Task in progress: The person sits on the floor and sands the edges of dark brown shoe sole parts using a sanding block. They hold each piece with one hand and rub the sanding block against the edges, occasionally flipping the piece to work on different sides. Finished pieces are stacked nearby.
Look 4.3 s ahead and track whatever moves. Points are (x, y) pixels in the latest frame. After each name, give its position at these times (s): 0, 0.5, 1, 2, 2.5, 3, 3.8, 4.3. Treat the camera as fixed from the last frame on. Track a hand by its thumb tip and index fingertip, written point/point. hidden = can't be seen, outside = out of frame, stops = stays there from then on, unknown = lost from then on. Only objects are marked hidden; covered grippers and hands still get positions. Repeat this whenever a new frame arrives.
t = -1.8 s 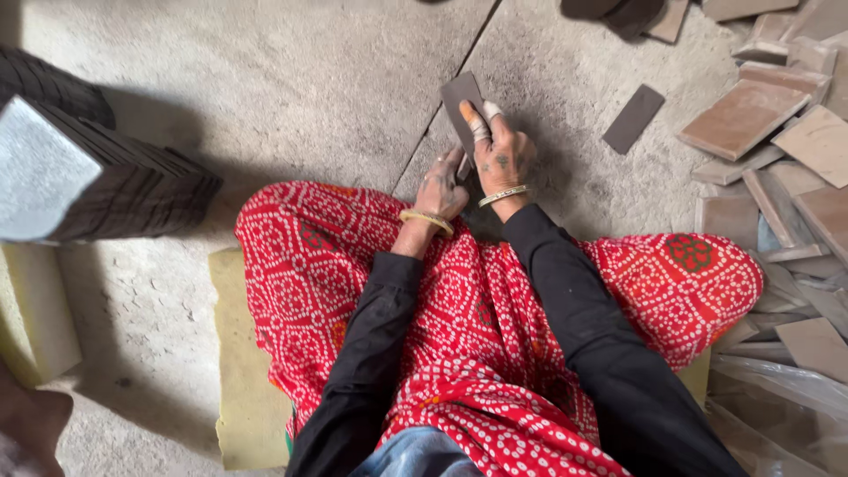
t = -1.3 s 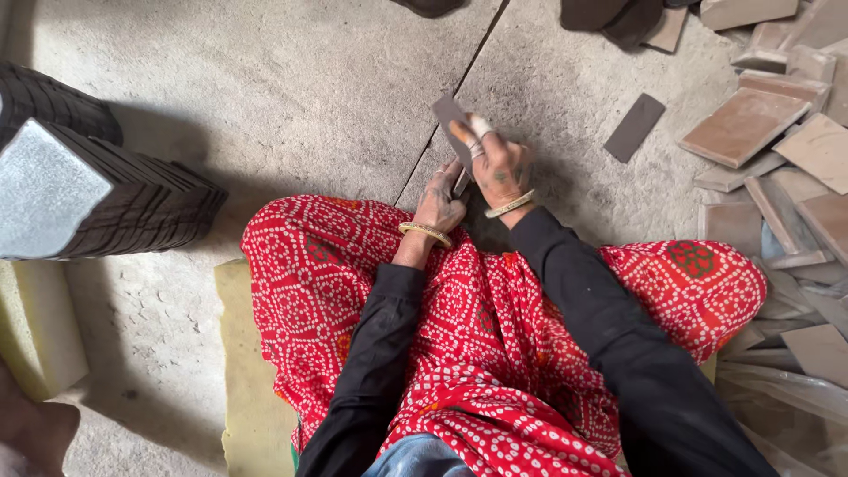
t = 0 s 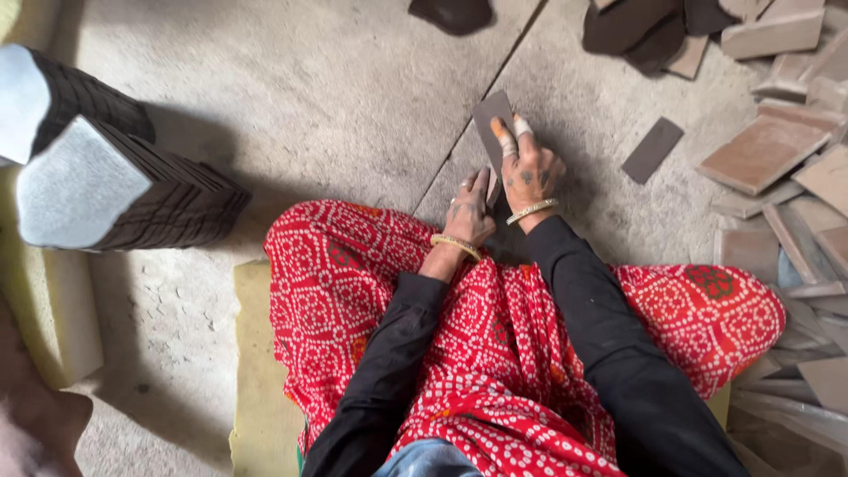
rectangular sanding pad: (497, 126) (488, 127) (451, 158) (498, 164) (485, 181) (523, 165) (420, 168) (431, 120)
dark brown shield-shaped sole piece: (494, 189) (490, 191) (437, 197) (479, 181) (486, 203) (489, 171) (463, 143) (474, 148)
left hand: (483, 217)/(481, 166) (474, 218)/(477, 171) (462, 206)/(467, 191) (479, 194)/(481, 156) (488, 208)/(501, 156) (488, 199)/(486, 130) (387, 139)/(448, 100) (420, 130)/(460, 106)
right hand: (496, 144)/(507, 130) (499, 137)/(506, 122) (472, 151)/(470, 127) (532, 194)/(517, 171) (527, 207)/(511, 178) (530, 199)/(523, 172) (433, 207)/(437, 147) (427, 192)/(436, 130)

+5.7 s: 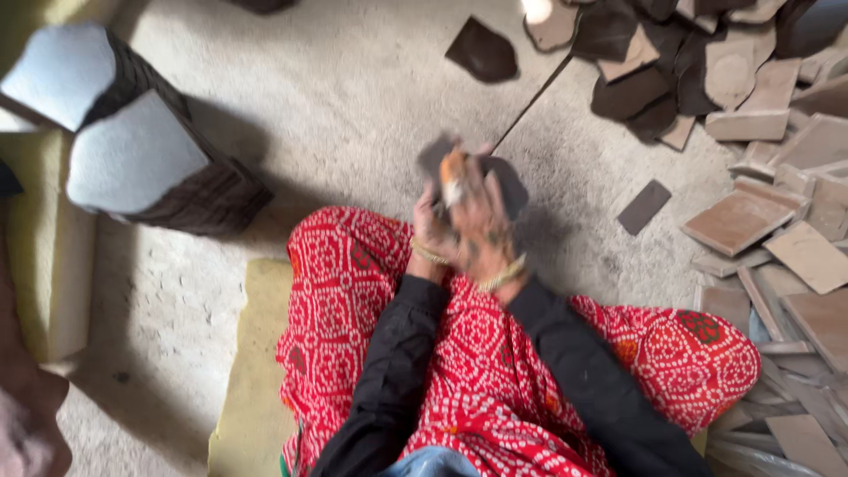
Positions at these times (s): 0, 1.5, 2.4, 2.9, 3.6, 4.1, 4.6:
rectangular sanding pad: (444, 162) (432, 199) (439, 191) (460, 159) hidden hidden (471, 209)
dark brown shield-shaped sole piece: (488, 183) (472, 179) (460, 180) (449, 187) (454, 189) (436, 170) (319, 135)
left hand: (428, 170)/(466, 145) (406, 167)/(455, 137) (415, 179)/(459, 147) (421, 172)/(450, 159) (403, 179)/(458, 119) (420, 169)/(427, 104) (407, 137)/(419, 121)
right hand: (443, 227)/(448, 172) (430, 246)/(443, 177) (428, 227)/(446, 164) (446, 204)/(469, 149) (535, 171)/(501, 178) (456, 204)/(462, 163) (345, 189)/(345, 51)

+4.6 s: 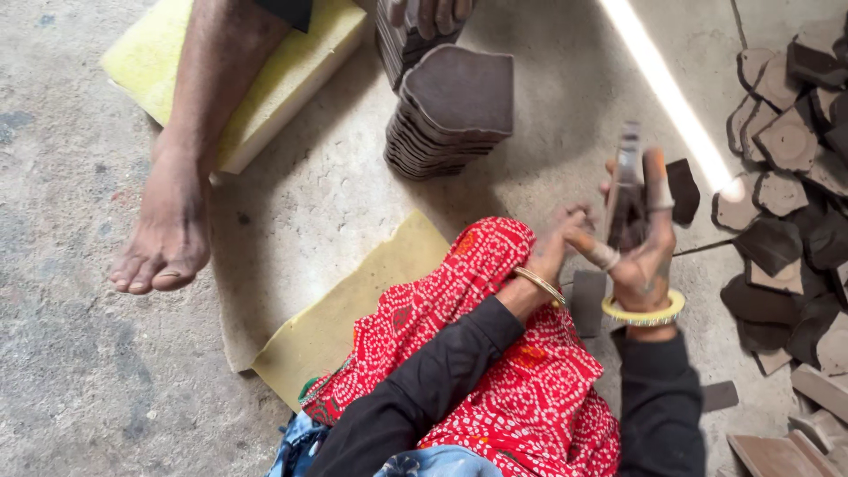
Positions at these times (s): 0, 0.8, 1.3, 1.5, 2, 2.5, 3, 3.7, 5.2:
rectangular sanding pad: (587, 302) (587, 302) (587, 302) (587, 302) (560, 293) (548, 291) (537, 290) (563, 312) (626, 279)
dark brown shield-shaped sole piece: (624, 199) (477, 96) (467, 108) stops
dark brown shield-shaped sole piece: (758, 302) (758, 302) (758, 302) (758, 302) (758, 302) (758, 302) (713, 294) (627, 276) (589, 289)
left hand: (574, 214)/(585, 208) (590, 235)/(604, 238) (577, 229)/(586, 229) (564, 228)/(574, 228) (549, 221)/(549, 217) (671, 286)/(651, 269) (677, 269)/(660, 253) (540, 294)/(548, 292) (553, 290)/(556, 271)
right hand: (559, 234)/(644, 144) (484, 173)/(495, 32) (552, 199)/(605, 121) (577, 285)/(614, 260) (534, 319)/(559, 299) (525, 296)/(549, 277) (513, 293)/(538, 274) (549, 318)/(568, 295) (581, 311)/(593, 290)

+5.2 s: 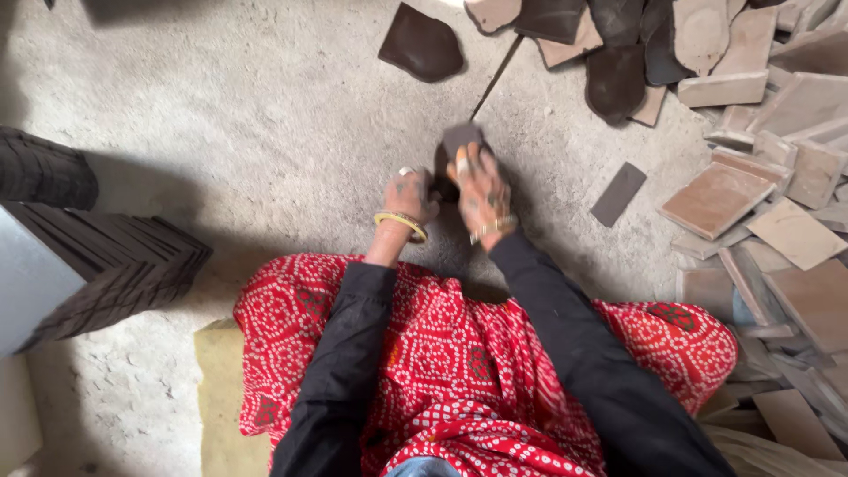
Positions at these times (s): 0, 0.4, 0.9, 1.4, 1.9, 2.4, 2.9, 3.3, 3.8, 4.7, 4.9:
rectangular sanding pad: (464, 146) (454, 154) (443, 174) (454, 132) (459, 175) (465, 143) (455, 159) (439, 180) (446, 159) (435, 179) (456, 148)
left hand: (436, 196)/(425, 177) (429, 192)/(423, 183) (428, 179)/(426, 164) (362, 157)/(355, 137) (423, 196)/(413, 179) (424, 201)/(417, 182) (421, 192)/(413, 171) (417, 184)/(409, 163) (423, 183)/(414, 163) (412, 184)/(405, 163) (404, 190)/(395, 170)
right hand: (470, 193)/(464, 166) (466, 182)/(449, 153) (453, 186)/(454, 161) (445, 178)/(464, 158) (453, 222)/(461, 163) (434, 192)/(466, 146) (425, 195)/(459, 147) (427, 208)/(442, 155) (426, 198)/(448, 142) (418, 214)/(435, 156) (434, 201)/(445, 144)

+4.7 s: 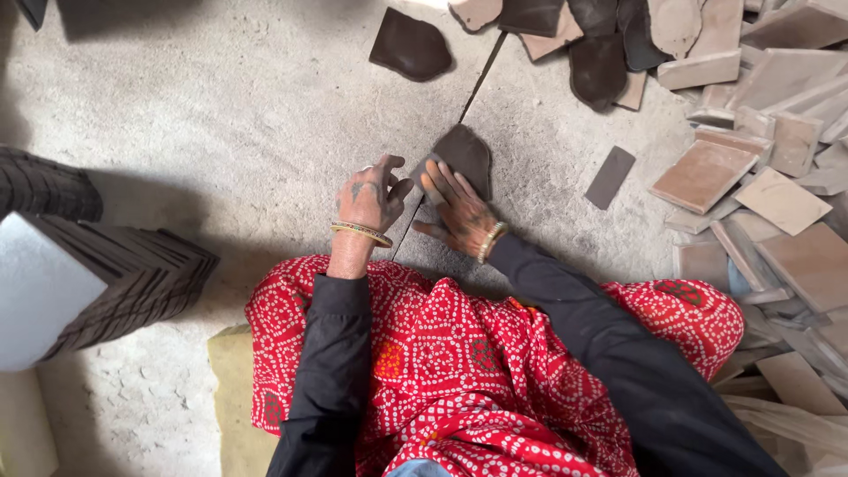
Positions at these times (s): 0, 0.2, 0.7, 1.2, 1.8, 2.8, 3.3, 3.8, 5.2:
rectangular sanding pad: (429, 178) (448, 147) (446, 132) (439, 154) (479, 165) (448, 139) (448, 181) (455, 137) (468, 170)
right hand: (415, 214)/(428, 156) (429, 200)/(436, 144) (429, 182)/(453, 134) (431, 185)/(446, 138) (440, 180)/(485, 144) (434, 190)/(455, 136) (433, 226)/(434, 165) (431, 185)/(458, 138) (444, 203)/(472, 158)

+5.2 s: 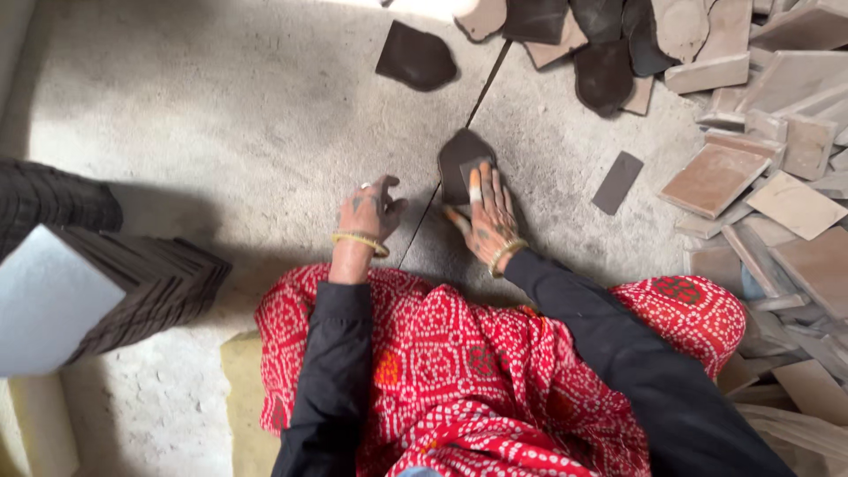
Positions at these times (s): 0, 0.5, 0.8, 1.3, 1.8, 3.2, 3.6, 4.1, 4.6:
rectangular sanding pad: (476, 176) (468, 212) (506, 205) (459, 180) (454, 146) (467, 184) (442, 191) (475, 162) (481, 185)
dark brown shield-shaped sole piece: (466, 166) (458, 170) (444, 159) (464, 178) (453, 184) (457, 203) (459, 195) (471, 184) (480, 191)
left hand: (405, 202)/(395, 181) (440, 190)/(484, 150) (432, 172)/(410, 146) (423, 197)/(411, 178) (431, 211)/(420, 201) (431, 221)/(427, 210) (405, 191)/(407, 175) (384, 187)/(392, 168) (348, 161)/(339, 144)
right hand: (452, 210)/(480, 164) (464, 234)/(465, 201) (493, 202)/(494, 184) (465, 226)/(462, 185) (444, 199)/(452, 161) (460, 218)/(466, 189) (424, 224)/(424, 187) (445, 208)/(459, 176) (454, 205)/(489, 169)

